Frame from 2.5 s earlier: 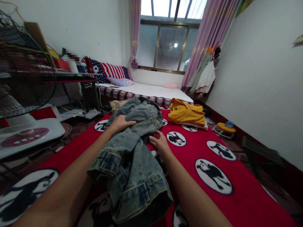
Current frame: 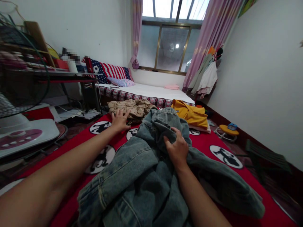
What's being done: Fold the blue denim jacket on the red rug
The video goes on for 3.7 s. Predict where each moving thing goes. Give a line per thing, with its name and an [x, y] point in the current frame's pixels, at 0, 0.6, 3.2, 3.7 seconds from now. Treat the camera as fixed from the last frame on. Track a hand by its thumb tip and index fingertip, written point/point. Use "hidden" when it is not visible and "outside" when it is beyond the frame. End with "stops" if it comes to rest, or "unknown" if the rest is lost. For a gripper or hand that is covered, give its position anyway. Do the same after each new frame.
blue denim jacket: [154, 164] [156, 167] [123, 164] [129, 165]
tan patterned garment: [132, 110] [132, 108] [123, 106] [123, 106]
left hand: [131, 125]/[130, 110] [134, 117]/[133, 112] [108, 122]/[112, 124] [126, 141]/[127, 131]
right hand: [166, 136]/[172, 128] [167, 138]/[171, 129] [162, 127]/[165, 117] [154, 138]/[153, 139]

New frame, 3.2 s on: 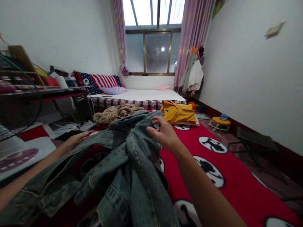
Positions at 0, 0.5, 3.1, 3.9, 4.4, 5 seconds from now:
blue denim jacket: [121, 167] [127, 167] [150, 160] [149, 151] stops
left hand: [101, 130]/[106, 131] [120, 145]/[121, 136] [157, 135]/[155, 124] [155, 124]/[156, 126] [156, 126]/[156, 125] [157, 127]/[156, 125]
right hand: [148, 127]/[151, 118] [144, 138]/[143, 139] [204, 125]/[212, 113] [174, 117]/[172, 108] unknown

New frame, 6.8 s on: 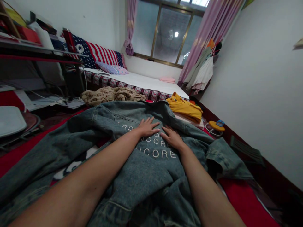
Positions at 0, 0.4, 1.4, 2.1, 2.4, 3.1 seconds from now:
blue denim jacket: [147, 158] [147, 158] [147, 159] [148, 161] [143, 164] [142, 157]
right hand: [159, 134]/[160, 127] [160, 133]/[161, 127] [159, 133]/[160, 126] [170, 157]/[166, 148] [207, 211]/[196, 184] [219, 193]/[213, 180]

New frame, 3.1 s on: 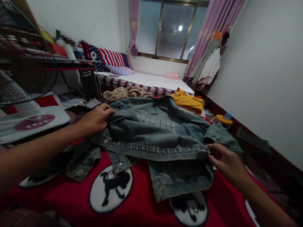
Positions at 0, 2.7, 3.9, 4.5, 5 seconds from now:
blue denim jacket: [154, 136] [152, 154] [155, 141] [150, 143] [148, 143]
left hand: [107, 119]/[115, 114] [110, 196]/[111, 191] [151, 123]/[148, 116] [146, 114]/[147, 110] [134, 100]/[133, 103]

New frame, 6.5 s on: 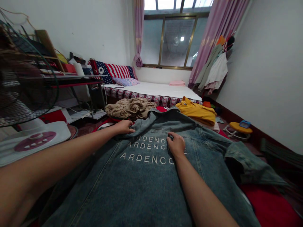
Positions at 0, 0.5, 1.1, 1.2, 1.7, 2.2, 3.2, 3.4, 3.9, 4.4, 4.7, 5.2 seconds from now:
blue denim jacket: [148, 164] [149, 163] [155, 163] [154, 164] [153, 161] [156, 160] [153, 172] [153, 170] [149, 172] [153, 178] [156, 183] [162, 187]
left hand: [135, 130]/[133, 126] [121, 103]/[120, 101] [157, 132]/[158, 123] [156, 132]/[158, 123] [156, 132]/[157, 124] [157, 132]/[154, 124] [156, 135]/[152, 129] [154, 143]/[152, 133] [102, 134]/[94, 125] unknown
right hand: [169, 137]/[168, 134] [169, 137]/[168, 133] [170, 134]/[170, 130] [169, 133]/[170, 128] [159, 116]/[159, 105] [158, 113]/[162, 105] [168, 142]/[172, 135] [169, 142]/[172, 136] [175, 138]/[172, 131] [164, 135]/[157, 129] [144, 152]/[137, 149] [150, 143]/[146, 136]

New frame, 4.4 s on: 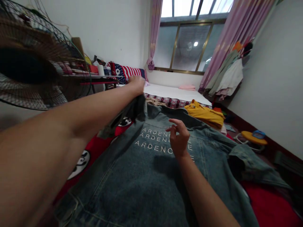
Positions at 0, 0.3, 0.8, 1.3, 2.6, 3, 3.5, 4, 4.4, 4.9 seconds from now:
blue denim jacket: [161, 163] [165, 165] [169, 169] [186, 163] [186, 162] [181, 166] [180, 163] [182, 159] [185, 158] [181, 154]
right hand: [174, 127]/[168, 122] [155, 140]/[149, 138] [159, 136]/[157, 130] [176, 129]/[171, 125] [211, 124]/[224, 118] [168, 126]/[162, 124] [176, 200]/[152, 186] [178, 185]/[163, 185] [180, 122]/[183, 118] [170, 111]/[171, 113]

